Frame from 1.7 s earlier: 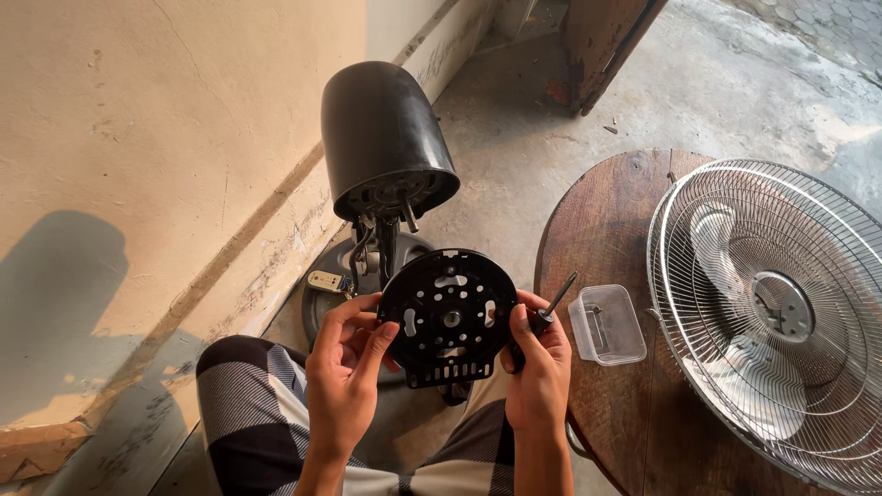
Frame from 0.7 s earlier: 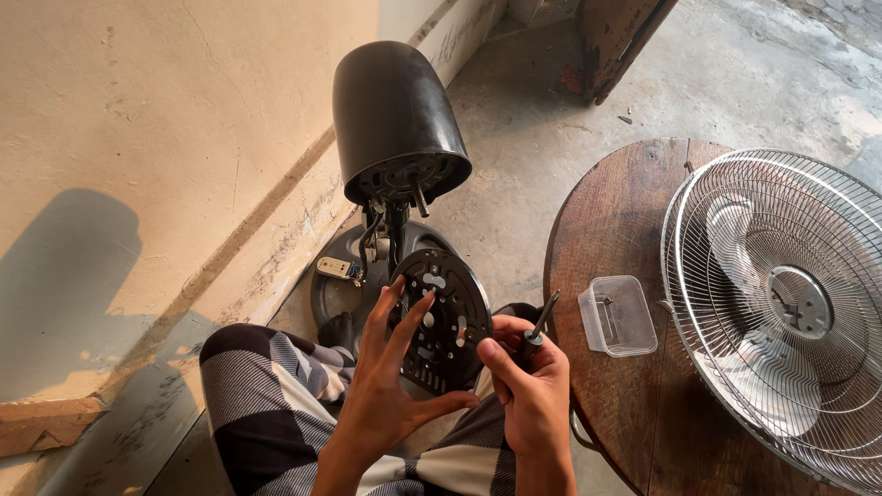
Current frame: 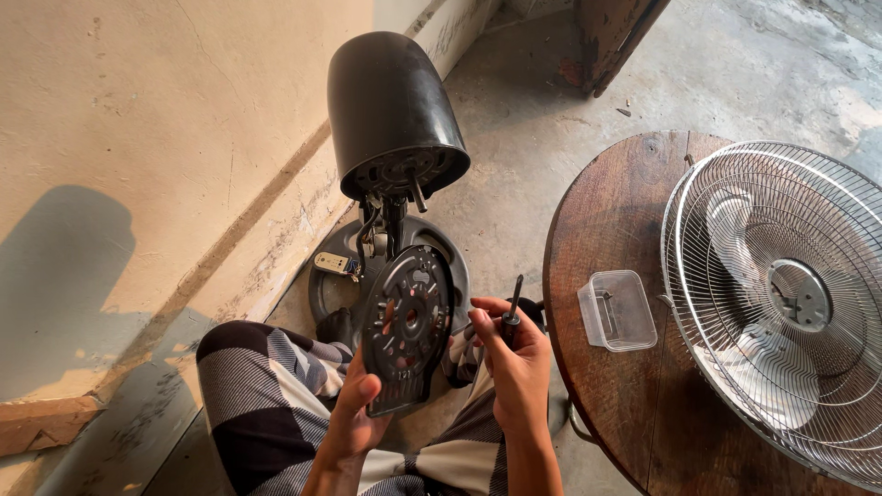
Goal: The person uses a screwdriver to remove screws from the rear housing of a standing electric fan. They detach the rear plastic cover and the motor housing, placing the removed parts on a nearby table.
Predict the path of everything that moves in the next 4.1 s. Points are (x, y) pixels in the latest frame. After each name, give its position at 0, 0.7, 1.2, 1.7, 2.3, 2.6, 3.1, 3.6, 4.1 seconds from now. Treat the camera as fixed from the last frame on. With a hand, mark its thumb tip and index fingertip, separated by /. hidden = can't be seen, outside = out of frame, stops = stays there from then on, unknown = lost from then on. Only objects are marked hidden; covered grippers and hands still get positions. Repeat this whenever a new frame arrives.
black perforated round cover plate: (409, 327) (444, 331) (536, 343) (648, 377) (769, 360) (752, 358) (763, 341) stops
black-handled screwdriver: (510, 320) (548, 347) (648, 386) (700, 488) (816, 468) (808, 437) (815, 442) (749, 407) (638, 335)
left hand: (369, 377)/(397, 311) (377, 345)/(419, 310) (503, 345)/(523, 332) (644, 370)/(656, 357) (793, 419)/(815, 379) (769, 386)/(777, 372) (764, 382)/(759, 372) (698, 362)/(702, 337) (564, 292)/(561, 276)
right hand: (478, 315)/(476, 303) (516, 341)/(517, 332) (623, 375)/(628, 358) (661, 477)/(686, 450) (781, 443)/(812, 441) (786, 425)/(813, 420) (795, 431)/(821, 422) (728, 402)/(753, 386) (622, 334)/(639, 311)

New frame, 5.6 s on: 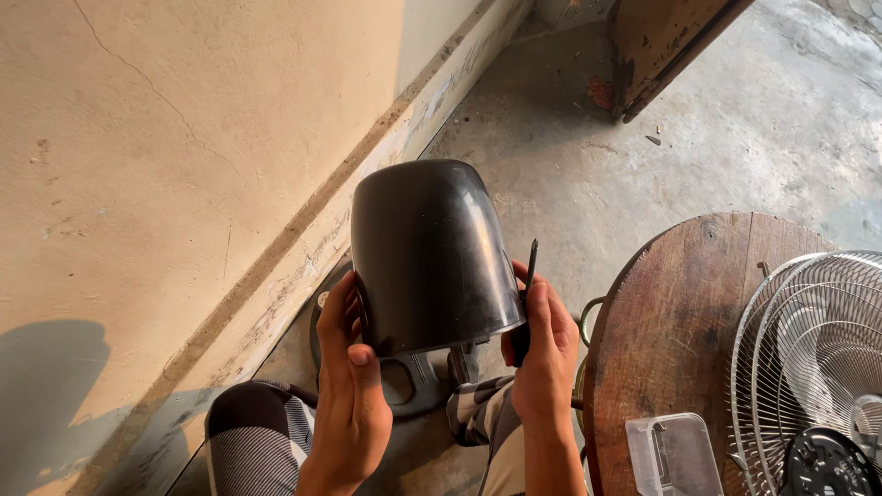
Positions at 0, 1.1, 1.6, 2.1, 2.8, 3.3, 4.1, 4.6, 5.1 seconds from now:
black-handled screwdriver: (525, 303) (511, 255) (509, 276) (530, 253) (585, 320) (650, 444) outside outside outside
black dome-shaped motor housing: (433, 256) (435, 188) (456, 168) (475, 171) (551, 222) (581, 335) (506, 449) (488, 488) outside
left hand: (351, 340)/(348, 273) (345, 228)/(364, 192) (381, 192)/(390, 158) (384, 188)/(409, 165) (429, 286)/(433, 263) (555, 454)/(540, 393) outside/(440, 447) outside/(425, 493) outside
right hand: (543, 288)/(511, 269) (516, 245)/(511, 210) (525, 233)/(519, 208) (540, 236)/(536, 207) (611, 294)/(601, 271) (669, 431)/(642, 391) outside/(580, 476) outside outside

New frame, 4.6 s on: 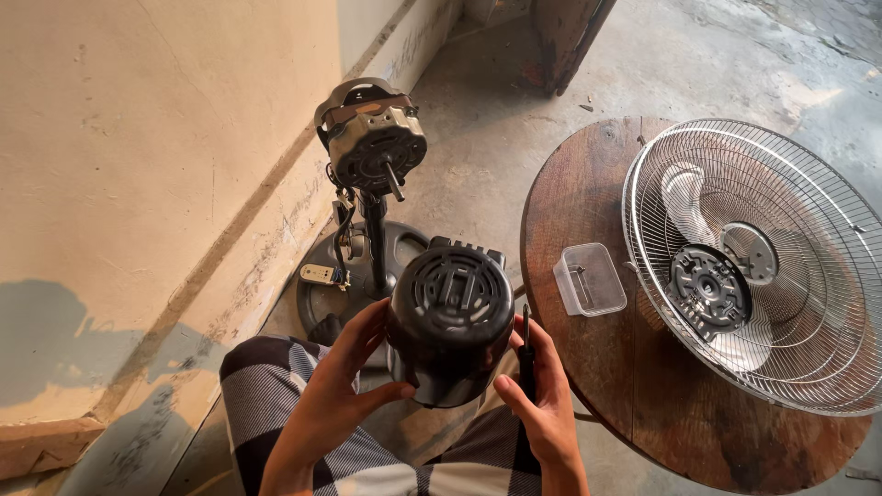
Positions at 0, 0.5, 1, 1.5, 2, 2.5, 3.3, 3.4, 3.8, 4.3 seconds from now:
black-handled screwdriver: (525, 358) (538, 371) (585, 385) (718, 412) (801, 403) (834, 402) (844, 410) (843, 410) (845, 436) (701, 359)
black dome-shaped motor housing: (449, 320) (462, 343) (507, 338) (641, 321) (758, 298) (796, 309) (814, 312) (821, 311) (822, 329) (822, 329)
left hand: (413, 395)/(389, 301) (428, 400)/(403, 303) (482, 416)/(459, 301) (633, 356)/(586, 269) (771, 310)/(732, 259) (793, 308)/(762, 276) (810, 287)/(771, 274) (817, 288)/(775, 269) (816, 321)/(787, 289) (690, 297)/(677, 278)
right hand: (496, 377)/(521, 321) (495, 406)/(533, 331) (554, 387)/(573, 341) (654, 430)/(713, 368) (776, 394)/(812, 367) (811, 387)/(849, 371) (820, 393)/(859, 374) (821, 395)/(855, 378) (820, 418)/(860, 407) (678, 360)/(711, 326)

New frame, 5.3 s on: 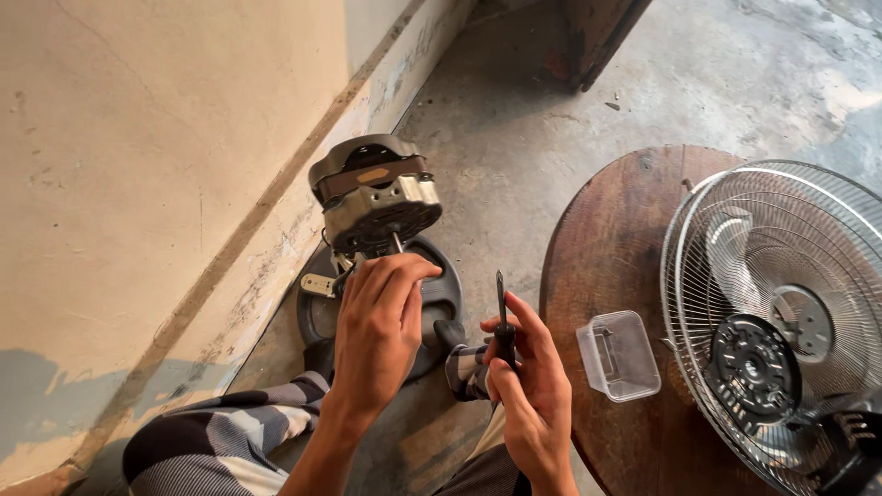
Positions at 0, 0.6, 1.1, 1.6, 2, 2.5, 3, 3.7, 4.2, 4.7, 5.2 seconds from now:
black-handled screwdriver: (504, 332) (429, 311) (398, 311) (361, 299) (305, 282) (300, 246) (281, 240) (286, 231) stops
metal fan motor with shaft: (375, 193) (369, 192) (367, 193) (359, 186) stops
left hand: (420, 282)/(429, 268) (348, 291)/(362, 276) (319, 267)/(319, 244) (347, 332)/(342, 288) (309, 302)/(303, 274) (301, 270)/(284, 237) (292, 267)/(280, 233) (284, 245)/(295, 237) (290, 250)/(279, 227) (287, 253)/(281, 218) (286, 259)/(279, 219)
right hand: (499, 360)/(512, 298) (414, 332)/(421, 285) (383, 324)/(396, 294) (368, 302)/(368, 274) (416, 244)/(406, 223) (404, 215)/(402, 193) (394, 223)/(392, 204) (397, 219)/(392, 200) (395, 220)/(390, 199) (396, 223)/(387, 201) (402, 226)/(390, 201)

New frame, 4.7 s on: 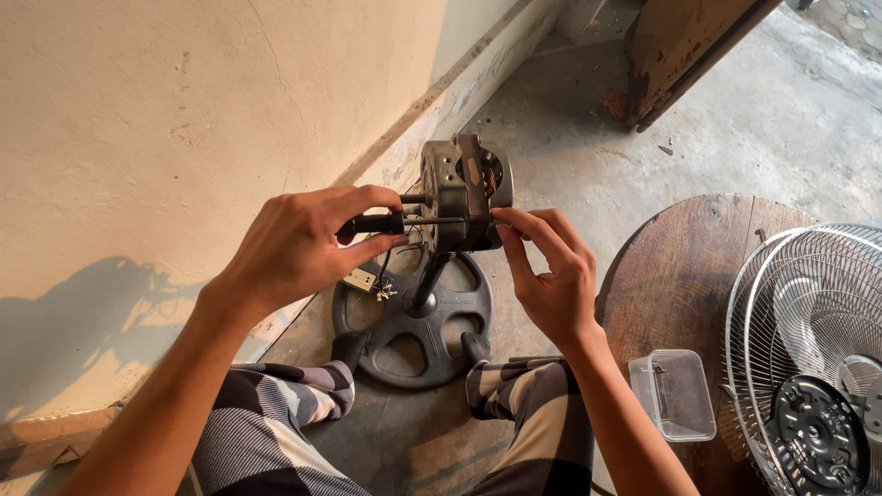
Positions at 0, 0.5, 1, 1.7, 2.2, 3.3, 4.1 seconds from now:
metal fan motor with shaft: (466, 193) (470, 190) (474, 183) (472, 181) (476, 179) stops
left hand: (396, 245)/(396, 211) (394, 250)/(393, 211) (399, 248)/(398, 206) (403, 246)/(401, 207) (407, 248)/(403, 209) (411, 249)/(405, 210) (415, 249)/(407, 215)

